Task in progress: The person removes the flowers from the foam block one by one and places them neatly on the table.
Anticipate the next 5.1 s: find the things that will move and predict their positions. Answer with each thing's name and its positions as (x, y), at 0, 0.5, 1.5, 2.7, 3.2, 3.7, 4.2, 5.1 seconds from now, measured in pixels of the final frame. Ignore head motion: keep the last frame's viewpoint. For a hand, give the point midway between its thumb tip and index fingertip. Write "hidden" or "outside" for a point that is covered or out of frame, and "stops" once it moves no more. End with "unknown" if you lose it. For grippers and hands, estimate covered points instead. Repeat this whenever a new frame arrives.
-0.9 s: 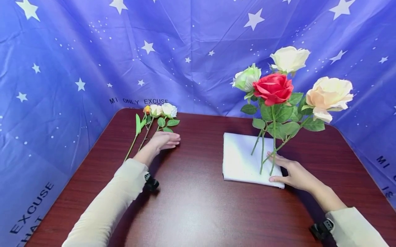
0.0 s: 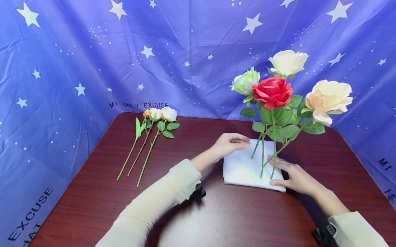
pale green rose: (254, 111) (258, 111) (240, 120) (226, 124) (224, 124) stops
left hand: (253, 143) (272, 151) (262, 151) (253, 151) stops

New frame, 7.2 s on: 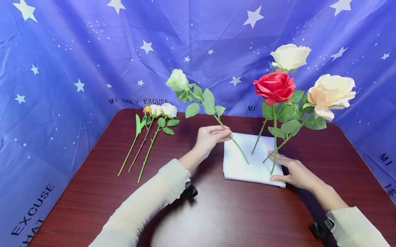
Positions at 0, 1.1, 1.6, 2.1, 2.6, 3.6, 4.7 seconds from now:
pale green rose: (205, 108) (177, 118) (175, 131) (172, 130) (175, 133) stops
left hand: (232, 130) (179, 142) (174, 152) (169, 148) (168, 148) (185, 128) (252, 126)

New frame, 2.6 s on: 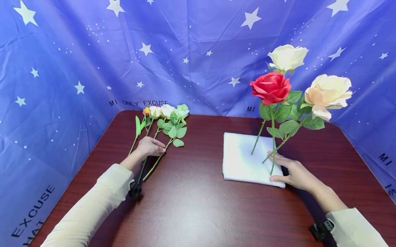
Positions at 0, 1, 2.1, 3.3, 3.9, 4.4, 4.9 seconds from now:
cream white rose: (282, 70) (282, 70) (282, 70) (260, 100) (257, 99) (249, 96) (246, 97)
left hand: (167, 149) (184, 129) (251, 127) (264, 124) (260, 124) (257, 123) (255, 123)

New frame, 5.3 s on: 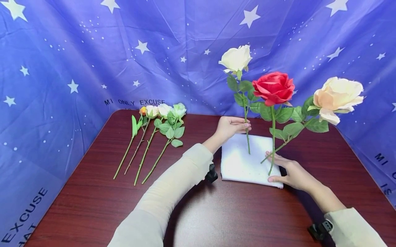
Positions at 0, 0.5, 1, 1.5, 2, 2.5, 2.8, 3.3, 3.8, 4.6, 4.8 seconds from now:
cream white rose: (243, 97) (240, 96) (240, 97) (236, 98) (233, 96) (215, 90) (209, 99) (199, 118) (188, 131) (188, 137) (188, 137)
left hand: (253, 123) (251, 123) (250, 123) (247, 121) (246, 116) (226, 111) (217, 120) (201, 137) (187, 150) stops

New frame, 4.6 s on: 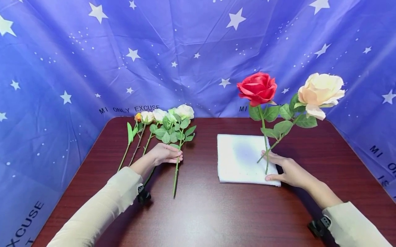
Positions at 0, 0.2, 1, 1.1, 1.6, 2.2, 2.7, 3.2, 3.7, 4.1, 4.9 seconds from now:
red rose: (262, 115) (262, 115) (262, 115) (262, 115) (262, 115) (262, 115) (262, 115) (261, 115) (256, 119) (259, 122) (252, 121)
left hand: (184, 154) (185, 154) (187, 151) (186, 150) (182, 143) (217, 134) (256, 135) (273, 146) (270, 147) stops

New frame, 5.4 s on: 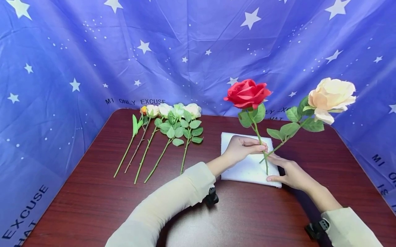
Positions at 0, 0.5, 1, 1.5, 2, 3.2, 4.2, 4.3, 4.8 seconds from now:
red rose: (253, 120) (246, 122) (245, 122) (228, 108) (214, 113) (206, 135) stops
left hand: (270, 147) (264, 145) (263, 145) (243, 125) (223, 130) (211, 144) (205, 145) (205, 145) (212, 143)

